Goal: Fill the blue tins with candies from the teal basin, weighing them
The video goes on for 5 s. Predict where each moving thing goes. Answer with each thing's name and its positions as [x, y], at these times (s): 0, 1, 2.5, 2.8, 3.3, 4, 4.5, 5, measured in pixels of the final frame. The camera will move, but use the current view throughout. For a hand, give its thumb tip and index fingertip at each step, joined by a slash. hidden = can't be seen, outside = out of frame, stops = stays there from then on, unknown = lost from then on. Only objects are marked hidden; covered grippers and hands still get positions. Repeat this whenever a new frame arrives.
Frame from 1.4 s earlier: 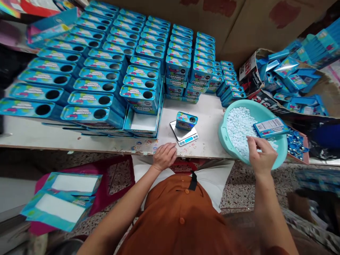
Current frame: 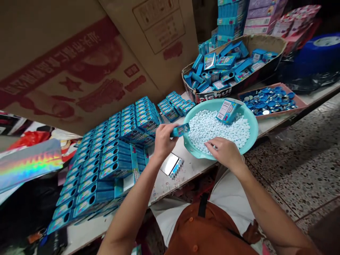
blue candy tin: [180, 130] [188, 120] [191, 123] [183, 125] [155, 158] [160, 159] stops
left hand: [176, 136]/[178, 128] [187, 124]/[197, 122] [186, 125]/[194, 119] [191, 130]/[181, 121] [163, 158]/[152, 155] [167, 163]/[150, 157] [172, 182]/[152, 176] [170, 181]/[154, 176]

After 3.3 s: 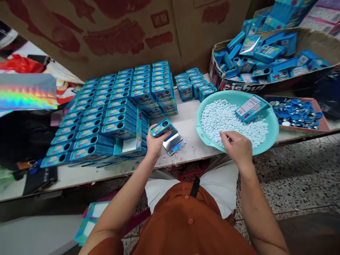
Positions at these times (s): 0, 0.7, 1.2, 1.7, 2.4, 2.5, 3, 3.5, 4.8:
blue candy tin: [161, 130] [164, 133] [164, 133] [164, 133] [177, 117] [189, 110] [199, 110] [162, 133] [163, 136]
left hand: [171, 133]/[160, 126] [171, 138]/[156, 127] [170, 158]/[153, 146] [169, 156]/[154, 146] [179, 122]/[173, 109] [188, 117]/[186, 106] [198, 117]/[198, 106] [171, 136]/[162, 132] [163, 159]/[154, 153]

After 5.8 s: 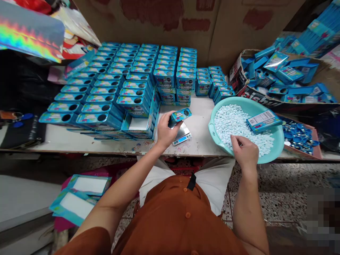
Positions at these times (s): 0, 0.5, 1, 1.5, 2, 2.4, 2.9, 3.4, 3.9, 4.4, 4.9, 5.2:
blue candy tin: [180, 117] [225, 107] [228, 109] [215, 110] [179, 123] [177, 123] [177, 123] [177, 121] [112, 114] [121, 111] [131, 107] [131, 107]
left hand: [182, 121]/[177, 113] [225, 112]/[230, 101] [223, 116]/[232, 107] [216, 112]/[208, 105] [182, 126]/[175, 120] [181, 126]/[170, 110] [181, 124]/[173, 108] [183, 128]/[181, 116] [120, 122]/[118, 103] [122, 117]/[126, 104] [143, 122]/[127, 89] [150, 117]/[141, 89]

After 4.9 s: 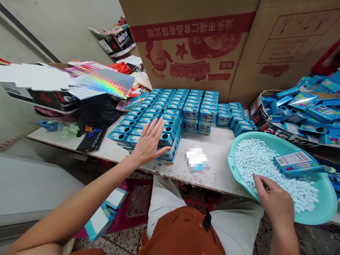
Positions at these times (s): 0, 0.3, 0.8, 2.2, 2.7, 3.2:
small bunch of blue tins: [223, 115] [223, 115] [224, 111] [221, 115] [221, 127] [225, 134]
left hand: [171, 146]/[166, 122] [177, 143]/[175, 121] [231, 124]/[235, 112] [226, 123]/[232, 107] [224, 140]/[236, 121] [223, 147]/[225, 132]

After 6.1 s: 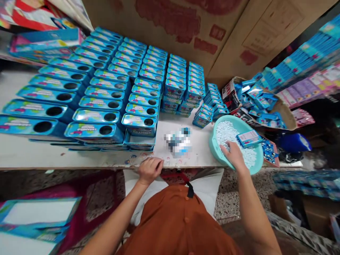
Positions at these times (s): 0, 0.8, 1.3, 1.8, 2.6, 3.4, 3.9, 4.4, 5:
blue candy tin: [180, 137] [180, 137] [180, 137] [180, 137] [180, 137] [185, 146] [140, 144] [145, 137] [138, 136]
right hand: [221, 146]/[225, 143] [225, 147]/[225, 146] [225, 147]/[223, 148] [232, 138]/[229, 140] [188, 132]/[188, 130] [234, 158]/[231, 155] [221, 154]/[218, 154] [185, 156]/[181, 157] [190, 160]/[188, 158]

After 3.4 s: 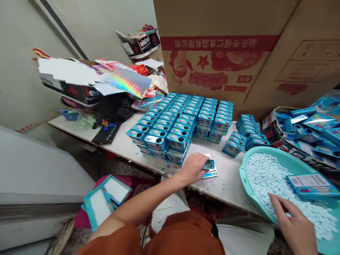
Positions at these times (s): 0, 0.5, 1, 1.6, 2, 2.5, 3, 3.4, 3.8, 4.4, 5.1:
blue candy tin: [207, 165] [172, 151] [177, 148] [173, 146] [173, 146] [173, 146] [173, 146] [173, 146] [173, 146] [173, 146] hidden
blue and white cardboard tray: hidden hidden [105, 213] [100, 207] [98, 205] [79, 151] [231, 173] [213, 165] [206, 155] [221, 148] [221, 148]
small silver digital scale: [208, 169] [208, 169] [208, 169] [208, 169] [208, 169] [208, 169] [210, 168] [211, 167] [222, 173] [228, 170] [228, 170]
left hand: [206, 170]/[208, 162] [166, 159]/[178, 151] [176, 153]/[184, 141] [137, 158]/[129, 142] [116, 215]/[109, 220] [101, 188]/[90, 177] [213, 210]/[220, 209] [202, 193]/[203, 193] [200, 176]/[202, 176] [226, 162]/[224, 155] [226, 151]/[233, 150]
right hand: [272, 200]/[271, 198] [244, 183]/[242, 183] [201, 170]/[200, 172] [208, 179]/[209, 178] [210, 181]/[213, 180] [216, 186]/[216, 182] [210, 176]/[215, 165] [203, 175]/[216, 166] [213, 181]/[234, 175] [222, 194]/[232, 185] [285, 187]/[294, 177]

